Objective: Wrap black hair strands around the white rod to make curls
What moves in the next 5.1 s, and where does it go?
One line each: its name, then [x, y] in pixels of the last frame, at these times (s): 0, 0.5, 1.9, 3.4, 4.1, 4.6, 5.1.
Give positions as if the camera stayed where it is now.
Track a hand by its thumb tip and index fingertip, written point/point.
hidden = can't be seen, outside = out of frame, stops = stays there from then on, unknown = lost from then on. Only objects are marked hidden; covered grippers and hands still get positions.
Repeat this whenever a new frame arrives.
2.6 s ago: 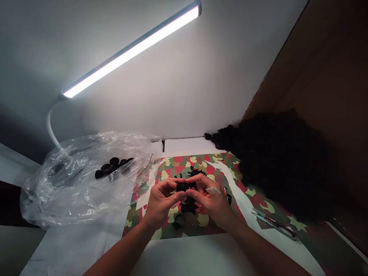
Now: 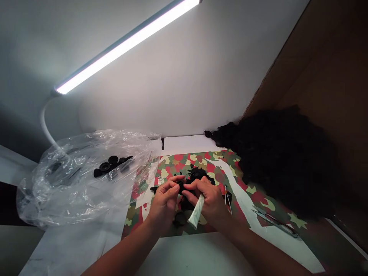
white rod: [197, 212] [199, 217] [227, 174] [210, 221] [205, 208] [213, 209] [224, 198]
left hand: [179, 186]/[177, 193] [181, 187]/[178, 193] [179, 184]/[177, 195] [179, 186]/[181, 192] [185, 190]/[179, 182] [189, 195]/[184, 183] [188, 193]/[182, 185]
right hand: [184, 189]/[184, 190] [189, 189]/[188, 197] [210, 169]/[196, 180] [191, 189]/[187, 194] [187, 188]/[185, 188] [187, 182]/[192, 198] [193, 178]/[202, 195]

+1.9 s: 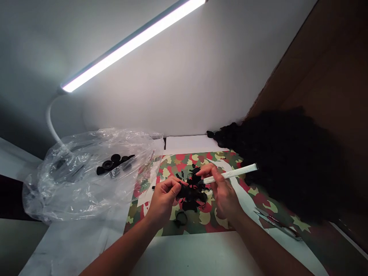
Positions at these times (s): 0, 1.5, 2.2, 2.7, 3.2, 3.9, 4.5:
white rod: [230, 174] [213, 221] [207, 208] [215, 209] [226, 198] [229, 185] [206, 197]
black hair curl: [183, 187] [184, 187] [185, 185] [187, 186] [189, 186] [103, 156] [101, 172]
left hand: [181, 183]/[180, 195] [182, 185]/[183, 191] [187, 190]/[181, 182] [191, 195]/[186, 182] [190, 192]/[184, 185] [109, 157]/[109, 148] [187, 192]/[192, 184]
right hand: [213, 169]/[198, 180] [194, 188]/[189, 194] [189, 187]/[187, 187] [190, 182]/[194, 198] [195, 178]/[204, 195] [209, 165]/[210, 174] [194, 193]/[192, 184]

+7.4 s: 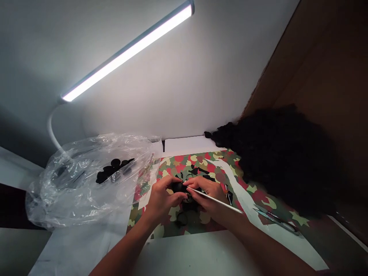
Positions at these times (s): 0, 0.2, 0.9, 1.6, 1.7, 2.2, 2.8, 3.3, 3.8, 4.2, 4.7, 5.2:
white rod: [214, 200] [224, 196] [206, 198] [209, 186] [207, 194] [202, 189] [213, 179] [220, 172] [215, 179] [217, 173] [239, 177] [230, 195]
black hair strand: [179, 187] [181, 187] [179, 190] [175, 189] [178, 190] [175, 192] [180, 198] [181, 185] [184, 185] [184, 186] [177, 189] [182, 189]
left hand: [186, 194]/[182, 185] [184, 190]/[180, 186] [189, 194]/[179, 191] [188, 196]/[174, 191] [189, 196]/[174, 191] [188, 198]/[175, 192] [190, 198]/[177, 197] [185, 193]/[179, 175] [188, 192]/[182, 182] [186, 192]/[181, 187] stops
right hand: [190, 187]/[187, 193] [192, 184]/[192, 193] [192, 183]/[187, 186] [195, 179]/[191, 181] [188, 187]/[185, 189] [196, 177]/[199, 186] [194, 178]/[197, 185] [197, 173]/[195, 178] [189, 179]/[191, 191] [192, 179]/[196, 191] [206, 168]/[208, 180] [193, 188]/[197, 194]

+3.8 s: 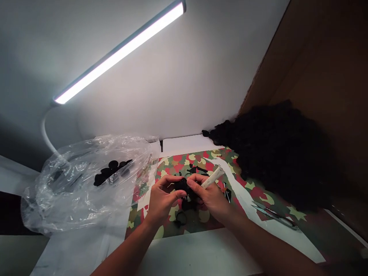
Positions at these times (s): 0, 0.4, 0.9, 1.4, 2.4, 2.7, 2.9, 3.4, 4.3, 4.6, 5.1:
white rod: [213, 178] [215, 172] [236, 175] [228, 193] [222, 177] [218, 192] [217, 192] [217, 190] [221, 186] [222, 187] [220, 195]
black hair strand: [182, 185] [182, 186] [175, 188] [180, 189] [175, 189] [180, 190] stops
left hand: [187, 191]/[180, 182] [184, 192]/[179, 187] [183, 190]/[179, 189] [185, 191]/[178, 189] [184, 191]/[177, 190] [184, 192]/[180, 191] [185, 194]/[181, 192] [185, 195]/[181, 193] [185, 195]/[180, 192] stops
right hand: [187, 179]/[189, 190] [189, 179]/[194, 190] [204, 167]/[206, 179] [191, 188]/[195, 194] [196, 174]/[197, 175] [190, 192]/[194, 197] [190, 193]/[194, 197] [189, 192]/[191, 195] [192, 191]/[195, 194] [192, 188]/[195, 191] [190, 194]/[192, 198]

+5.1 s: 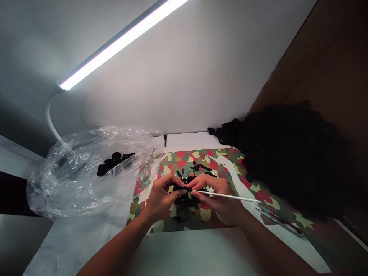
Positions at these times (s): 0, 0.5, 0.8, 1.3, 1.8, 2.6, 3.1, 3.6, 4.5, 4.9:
white rod: [225, 195] [225, 195] [222, 203] [232, 190] [231, 175] [207, 177] [207, 191] [200, 181] [203, 172] [207, 171]
black hair strand: [184, 189] [184, 189] [184, 189] [182, 188] [180, 185] [183, 186] [185, 180] [185, 187] [189, 184] [182, 191]
left hand: [185, 190]/[181, 189] [186, 191]/[184, 190] [186, 191]/[184, 190] [188, 191]/[182, 187] [185, 187]/[179, 183] [190, 193]/[178, 174] [181, 179]/[184, 172] [194, 198]/[185, 173] [196, 188]/[190, 190] [194, 194]/[184, 195]
right hand: [193, 192]/[196, 197] [193, 192]/[197, 197] [193, 192]/[195, 198] [199, 178]/[197, 183] [202, 173]/[196, 182] [190, 182]/[195, 193] [191, 185]/[191, 190] [188, 185]/[186, 183] [199, 181]/[201, 185] [204, 171]/[206, 174]

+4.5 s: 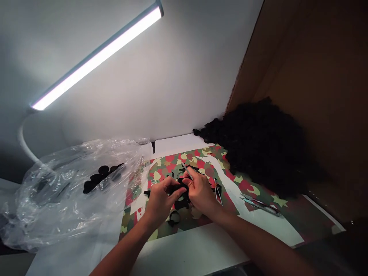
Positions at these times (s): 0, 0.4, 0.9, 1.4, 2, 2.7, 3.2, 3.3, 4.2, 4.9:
white rod: [188, 172] [194, 171] [221, 179] [211, 197] [206, 201] [214, 195] [214, 200] [214, 201] [220, 201] [218, 185]
black hair strand: [177, 186] [170, 193] [170, 194] [172, 194] [172, 198] [173, 191] [173, 191] [173, 191] [172, 188] [176, 192]
left hand: [184, 189]/[178, 192] [180, 195]/[172, 198] [184, 195]/[175, 198] [183, 196]/[171, 201] [186, 204]/[172, 203] [178, 196]/[173, 195] [180, 194]/[172, 195] [180, 194]/[172, 195] [180, 194]/[176, 186] [182, 199]/[177, 188]
right hand: [185, 182]/[187, 185] [191, 172]/[193, 174] [194, 173]/[186, 174] [182, 194]/[181, 197] [186, 183]/[181, 184] [185, 193]/[188, 197] [186, 196]/[186, 199] [186, 195]/[186, 199] [187, 190]/[189, 194] [193, 178]/[192, 183]

